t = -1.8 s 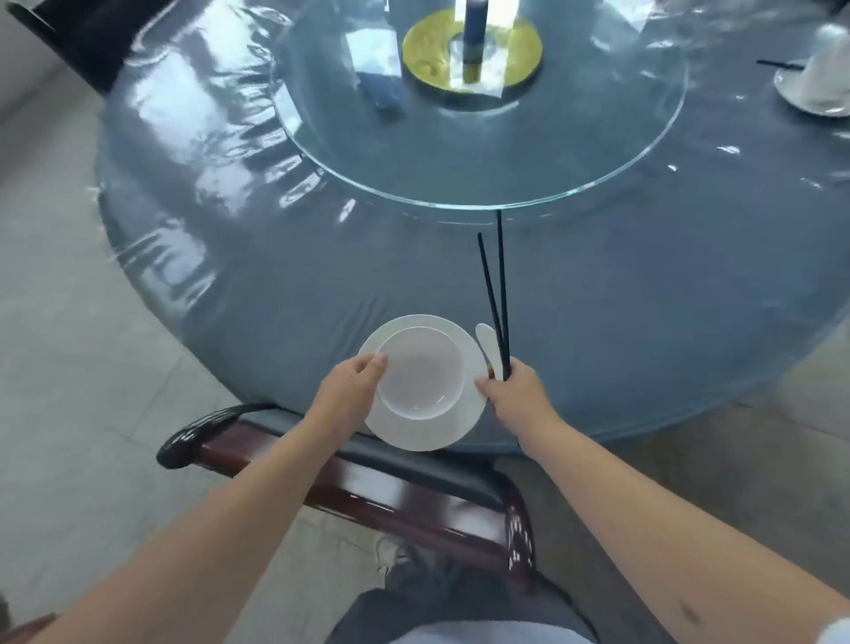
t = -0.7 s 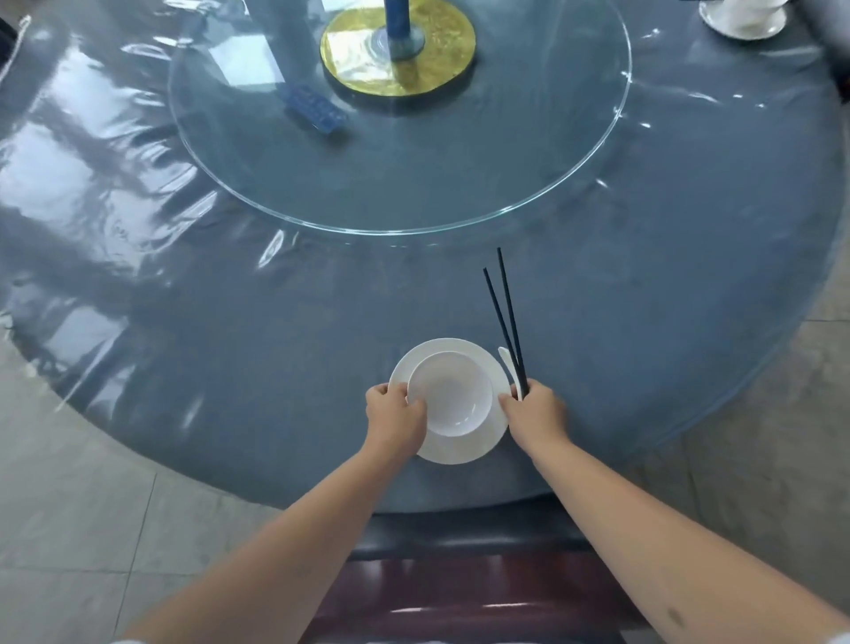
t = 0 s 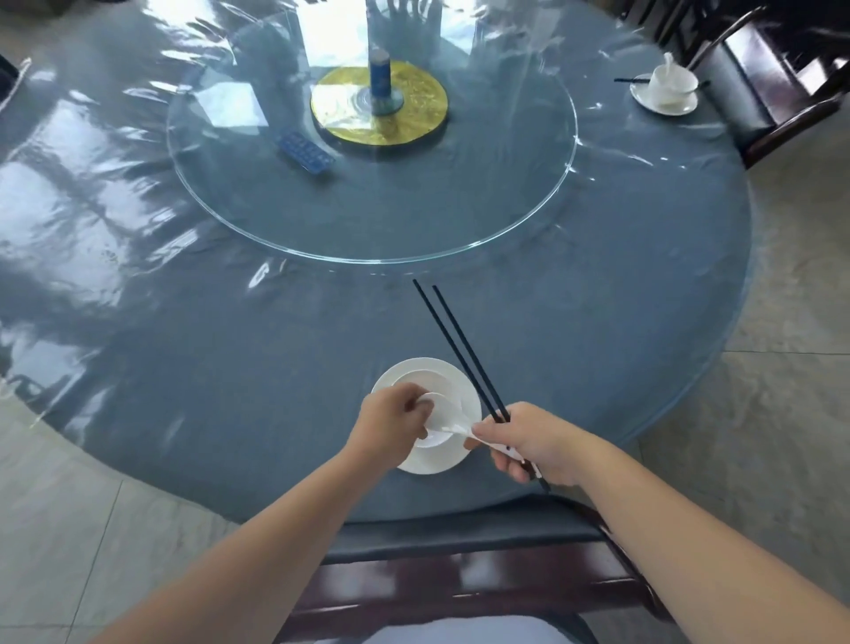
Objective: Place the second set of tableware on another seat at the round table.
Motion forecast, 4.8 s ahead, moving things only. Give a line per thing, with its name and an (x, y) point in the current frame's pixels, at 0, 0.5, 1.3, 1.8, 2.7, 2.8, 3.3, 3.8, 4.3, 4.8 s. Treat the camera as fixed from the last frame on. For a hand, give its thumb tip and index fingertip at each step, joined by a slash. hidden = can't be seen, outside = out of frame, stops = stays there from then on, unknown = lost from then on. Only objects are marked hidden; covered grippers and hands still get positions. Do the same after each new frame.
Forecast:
white soup spoon: (471, 432) (442, 408) (434, 406) stops
pair of black chopsticks: (481, 385) (489, 359) (517, 374) (555, 423) (492, 416) (490, 421) (464, 418) stops
left hand: (422, 401)/(433, 409) (389, 393)/(374, 382) (378, 413)/(362, 394) (510, 472)/(518, 492) (488, 488)/(498, 490) (485, 488)/(495, 490) (468, 497)/(479, 492) (461, 489)/(460, 486) (464, 492)/(464, 490) (452, 484)/(449, 494)
right hand: (470, 431)/(470, 450) (478, 391)/(491, 406) (496, 393)/(509, 419) (523, 418)/(498, 455) (483, 420)/(482, 442) (479, 443)/(480, 448) (460, 456)/(465, 454) (462, 452)/(469, 455) (463, 456)/(468, 456) (472, 459)/(477, 463)

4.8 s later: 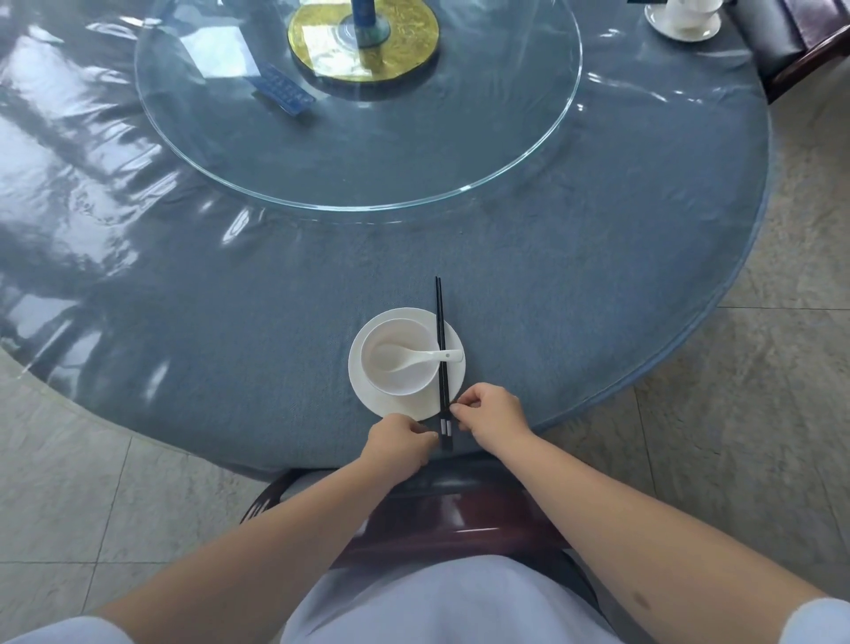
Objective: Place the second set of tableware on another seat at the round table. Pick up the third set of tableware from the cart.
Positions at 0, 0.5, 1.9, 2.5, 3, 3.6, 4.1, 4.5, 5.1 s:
pair of black chopsticks: (442, 363) (479, 346) hidden hidden hidden hidden hidden hidden hidden
left hand: (433, 433)/(431, 442) (600, 451)/(590, 364) outside outside outside outside outside outside outside
right hand: (453, 408)/(458, 412) (619, 451)/(651, 397) outside outside outside outside outside outside outside

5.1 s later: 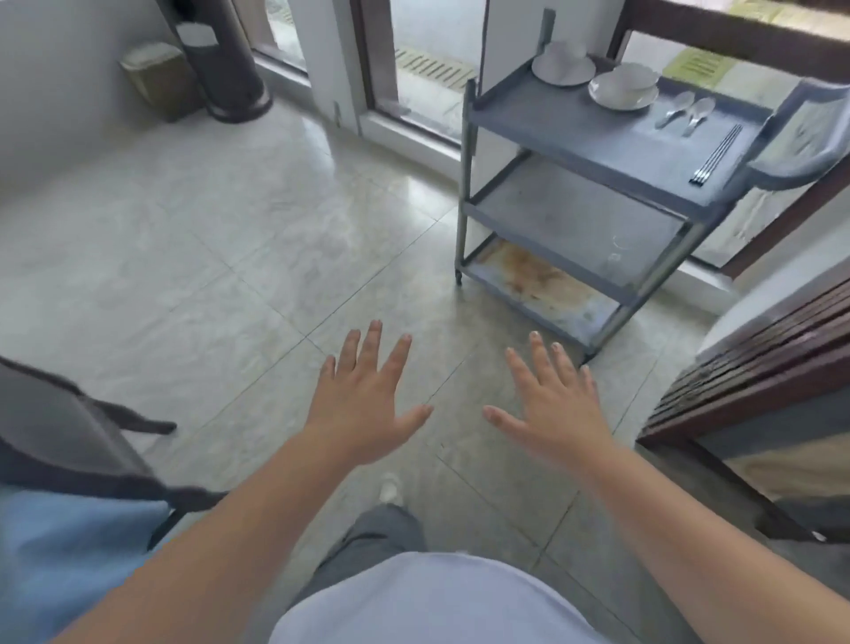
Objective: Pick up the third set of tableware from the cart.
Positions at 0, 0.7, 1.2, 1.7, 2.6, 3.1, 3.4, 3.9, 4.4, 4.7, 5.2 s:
white soup spoon: (699, 114) (699, 114) (699, 114) (699, 114) (699, 114) (699, 114) (699, 114) (695, 117) (665, 87) (641, 86) (638, 83)
pair of black chopsticks: (713, 154) (713, 154) (713, 154) (713, 154) (711, 152) (704, 139) (706, 125) (702, 127) (665, 99) (639, 86) (641, 96)
left hand: (430, 401)/(403, 329) (551, 154)/(552, 117) (640, 139)/(646, 116) (642, 163)/(657, 148) (641, 162)/(657, 145) (641, 161)/(656, 145) (626, 157)/(643, 144) (607, 149)/(625, 138) (671, 62)/(658, 64) (668, 29)/(669, 33) (654, 50)/(655, 61)
right hand: (485, 404)/(511, 342) (575, 182)/(611, 166) (675, 161)/(686, 168) (702, 173)/(708, 166) (697, 171)/(702, 165) (684, 136)/(701, 145) (694, 115)/(694, 124) (688, 126)/(690, 129) (654, 93)/(648, 102) (632, 91)/(637, 99) (627, 79)/(628, 83)

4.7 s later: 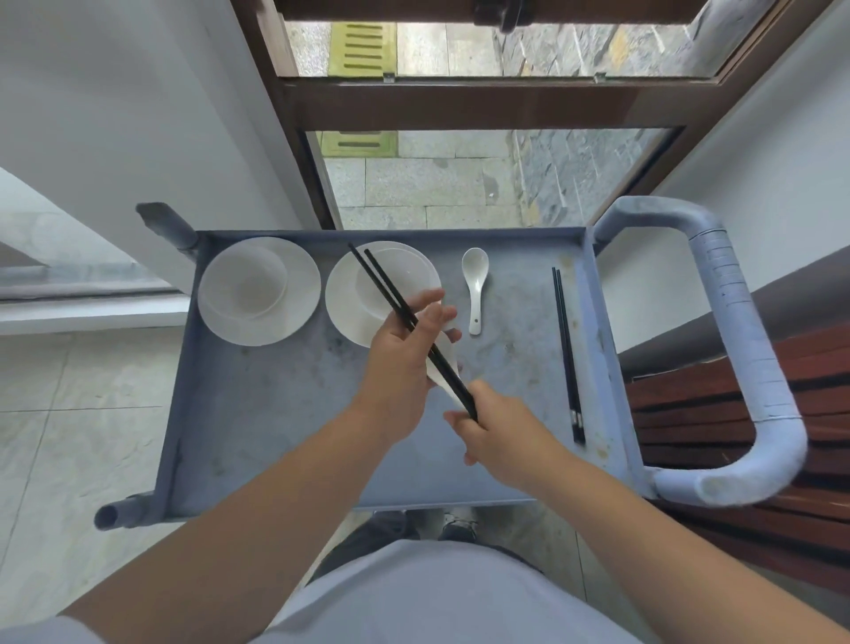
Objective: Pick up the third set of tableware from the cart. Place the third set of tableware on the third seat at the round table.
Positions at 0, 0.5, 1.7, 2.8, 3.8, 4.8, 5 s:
white plate: (384, 295) (384, 295) (388, 314) outside outside hidden hidden
small white bowl: (394, 283) (394, 283) (395, 319) outside outside hidden hidden
white soup spoon: (446, 374) (447, 397) (458, 290) (250, 499) outside hidden hidden
pair of black chopsticks: (436, 356) (449, 366) (460, 287) (289, 456) outside hidden hidden
left hand: (442, 303)/(445, 297) (430, 317)/(439, 320) (344, 350)/(343, 340) outside outside unknown
right hand: (444, 410)/(461, 417) (422, 395)/(433, 415) (441, 313)/(446, 313) (277, 553)/(282, 544) outside unknown

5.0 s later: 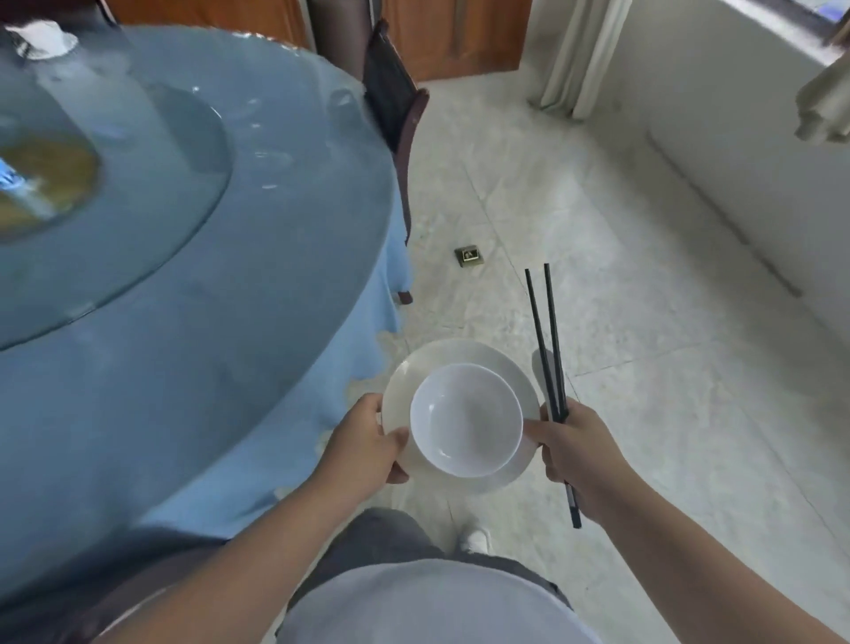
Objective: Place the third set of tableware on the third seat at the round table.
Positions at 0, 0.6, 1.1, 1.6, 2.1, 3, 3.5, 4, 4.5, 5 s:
white plate: (461, 416) (434, 157) (415, 65) (356, 69) (323, 103) (313, 121) stops
small white bowl: (466, 420) (439, 148) (419, 53) (360, 56) (325, 90) (314, 109) (314, 109) (310, 101) (313, 118) (310, 124)
white soup spoon: (547, 388) (487, 131) (444, 27) (360, 32) (316, 72) (304, 99) (307, 86) (320, 80) (308, 101) (309, 119)
pair of black chopsticks: (556, 394) (494, 134) (449, 32) (362, 37) (311, 77) (298, 104) (304, 84) (308, 73) (289, 83) (293, 103)
left hand: (412, 420)/(405, 403) (395, 166)/(395, 161) (392, 78)/(387, 75) (348, 84)/(339, 86) (329, 117)/(323, 122) (319, 128)/(319, 141) (320, 124)/(316, 138) (312, 90)/(313, 82) (313, 117)/(305, 130) (324, 129)/(311, 138)
right hand: (526, 431)/(546, 427) (478, 160)/(490, 149) (449, 55)/(455, 42) (376, 51)/(373, 44) (327, 86)/(328, 78) (310, 105)/(318, 105) (315, 86)/(315, 86) (319, 72)/(321, 74) (302, 87)/(305, 83) (304, 104)/(305, 105)

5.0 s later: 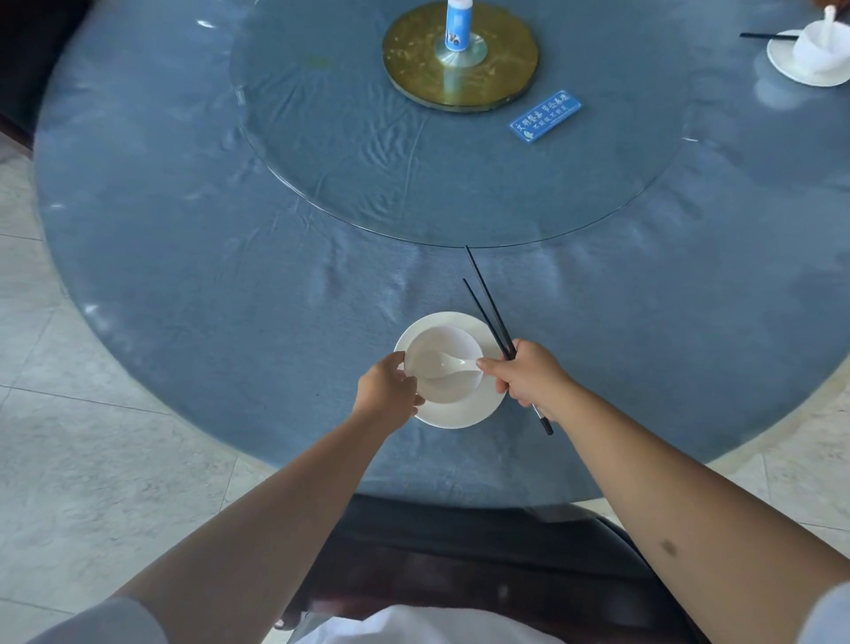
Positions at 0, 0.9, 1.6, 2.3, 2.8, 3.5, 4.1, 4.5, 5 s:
pair of black chopsticks: (506, 348) (553, 397) (499, 387) (495, 382) (492, 380) stops
left hand: (401, 379)/(409, 356) (524, 464)/(538, 473) (498, 456)/(505, 461) (486, 451)/(480, 447) (482, 445)/(481, 446) (402, 372)/(385, 350) (416, 372)/(406, 349) (370, 404)/(327, 363) (95, 627)/outside
right hand: (478, 362)/(497, 367) (530, 386)/(531, 427) (492, 422)/(496, 423) (487, 416)/(495, 418) (486, 413)/(494, 419) (510, 365)/(514, 364) (502, 371)/(501, 376) (476, 386)/(491, 350) (155, 593)/(150, 481)

